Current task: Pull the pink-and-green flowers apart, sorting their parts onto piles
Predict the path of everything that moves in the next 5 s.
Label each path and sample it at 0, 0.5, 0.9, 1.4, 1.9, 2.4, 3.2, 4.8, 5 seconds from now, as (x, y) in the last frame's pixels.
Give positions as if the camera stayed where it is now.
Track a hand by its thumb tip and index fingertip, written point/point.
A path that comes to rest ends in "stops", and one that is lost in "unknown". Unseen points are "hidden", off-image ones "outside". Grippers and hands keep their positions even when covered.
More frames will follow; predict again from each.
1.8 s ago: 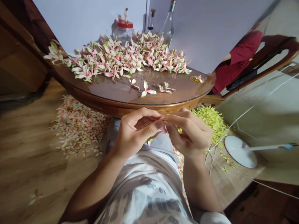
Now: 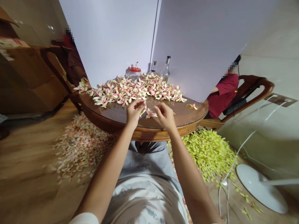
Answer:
pink-and-green flower: (143, 107) (154, 110) (154, 113) (156, 114) (151, 115) (148, 117) (148, 117) (137, 108) (146, 111)
left hand: (147, 103)/(143, 101) (154, 112)/(156, 105) (153, 113)/(154, 111) (152, 119)/(149, 110) (150, 117)/(145, 112) (152, 116)/(152, 116) (152, 118)/(151, 117) (137, 107)/(139, 112) (144, 112)/(148, 108)
right hand: (156, 107)/(155, 107) (155, 110)/(156, 109) (157, 109)/(155, 110) (169, 110)/(168, 110) (162, 121)/(158, 119) (151, 115)/(152, 117) (151, 115)/(151, 116) (154, 108)/(156, 110) (148, 114)/(148, 116)

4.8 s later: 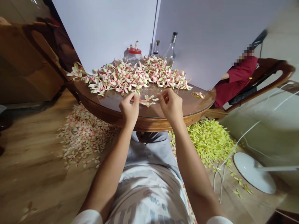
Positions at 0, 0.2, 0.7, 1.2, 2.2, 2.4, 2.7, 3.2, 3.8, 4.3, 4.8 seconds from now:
pink-and-green flower: (137, 96) (148, 98) (157, 110) (159, 112) (160, 115) (155, 110) (179, 112) (192, 115) (173, 100) (167, 108) (167, 108)
pink-and-green petal layer: hidden hidden hidden hidden hidden hidden (128, 97) (136, 89) (140, 85) hidden hidden
pink-and-green flower: (148, 101) (148, 101) (148, 101) (148, 101) (148, 101) (148, 101) (148, 101) (148, 101) (148, 101) (152, 101) (155, 97)
left hand: (138, 94)/(140, 100) (145, 99)/(150, 95) (158, 109)/(158, 100) (162, 112)/(162, 102) (161, 109)/(162, 104) (156, 101)/(157, 101) (131, 87)/(132, 94) (134, 89)/(135, 90) (140, 87)/(143, 86) (154, 94)/(157, 89) (161, 98)/(165, 98)
right hand: (157, 95)/(159, 98) (150, 102)/(150, 104) (160, 104)/(158, 107) (161, 107)/(161, 109) (165, 111)/(164, 111) (165, 112)/(165, 112) (192, 113)/(192, 116) (203, 113)/(204, 113) (179, 96)/(177, 99) (173, 102)/(171, 97) (176, 97)/(172, 96)

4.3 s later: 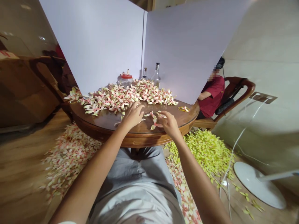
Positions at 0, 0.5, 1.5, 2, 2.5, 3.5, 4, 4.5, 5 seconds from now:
pink-and-green flower: (156, 124) (156, 124) (157, 114) (160, 114) (160, 112) (156, 115) (156, 114) (153, 117) (154, 118)
pink-and-green flower: (142, 118) (144, 114) (147, 106) (147, 109) (150, 114) hidden hidden hidden hidden
left hand: (143, 112)/(145, 107) (150, 115)/(154, 114) (145, 107)/(149, 102) (147, 107)/(147, 108) (150, 112)/(151, 112) (152, 111)/(152, 112) (153, 118)/(155, 117) (155, 119)/(152, 118) (154, 118)/(153, 119)
right hand: (159, 118)/(158, 114) (162, 113)/(160, 112) (157, 114)/(158, 117) (161, 113)/(160, 115) (161, 113)/(160, 115) (159, 112)/(157, 115) (155, 114)/(153, 114) (154, 118)/(153, 117) (154, 118)/(154, 118)

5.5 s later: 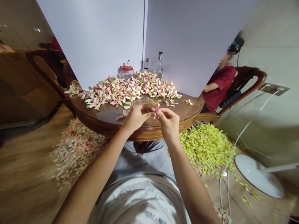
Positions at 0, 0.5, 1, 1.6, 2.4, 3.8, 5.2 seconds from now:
pink-and-green flower: (156, 110) (156, 111) (155, 109) (153, 108) (164, 107) hidden hidden
pink-and-green flower: hidden hidden hidden hidden hidden (130, 110) (154, 123)
left hand: (158, 114)/(154, 112) (158, 113)/(156, 112) (155, 112)/(154, 113) (151, 113)/(151, 115) (139, 104)/(137, 109) (130, 107)/(130, 109) (156, 119)/(153, 117)
right hand: (157, 111)/(156, 111) (157, 110)/(156, 110) (156, 111)/(155, 109) (154, 114)/(152, 110) (167, 109)/(165, 111) (172, 104)/(172, 104) (155, 117)/(156, 116)

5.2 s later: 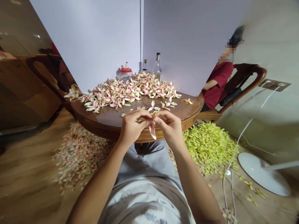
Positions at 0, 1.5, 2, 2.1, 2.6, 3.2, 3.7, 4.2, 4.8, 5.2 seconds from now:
pink-and-green flower: (153, 124) (152, 125) (150, 122) (150, 122) (150, 120) (147, 123) (150, 128) (152, 129) (155, 131) (150, 134)
left hand: (155, 121)/(152, 119) (154, 122)/(152, 119) (152, 118)/(151, 117) (151, 118)/(152, 118) (148, 117)/(148, 119) (143, 119)/(144, 120) (151, 125)/(150, 126) (152, 126)/(150, 127) (151, 130)/(150, 131) (147, 132)/(147, 132)
right hand: (153, 119)/(155, 117) (154, 120)/(154, 118) (152, 116)/(153, 116) (152, 116)/(153, 116) (152, 118)/(151, 116) (151, 124)/(150, 125) (155, 127)/(153, 127) (156, 127)/(154, 128) (159, 124)/(159, 127) (151, 130)/(150, 130)

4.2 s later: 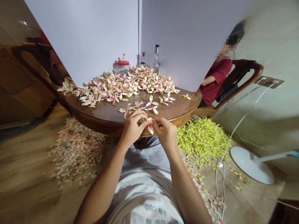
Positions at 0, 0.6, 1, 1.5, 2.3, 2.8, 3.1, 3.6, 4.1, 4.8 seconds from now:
pink-and-green flower: (150, 124) (153, 125) (148, 128) (149, 127) (147, 110) (159, 119) (164, 121) (159, 122) (157, 130) (155, 126)
pink-and-green petal layer: hidden hidden hidden (133, 126) (130, 119) (130, 118) (137, 107) stops
left hand: (150, 121)/(148, 122) (149, 125)/(148, 126) (145, 126)/(145, 126) (129, 123)/(128, 123) (128, 116)/(128, 115) (126, 119)/(120, 122) (133, 107)/(132, 107) (150, 118)/(153, 112) (164, 128)/(160, 126) (154, 118)/(154, 121)
right hand: (154, 122)/(152, 122) (158, 119)/(157, 121) (149, 124)/(148, 125) (149, 125)/(148, 127) (148, 108)/(147, 113) (162, 113)/(158, 113) (166, 116)/(164, 113) (163, 118)/(161, 117) (166, 121)/(158, 122) (158, 120)/(158, 111)

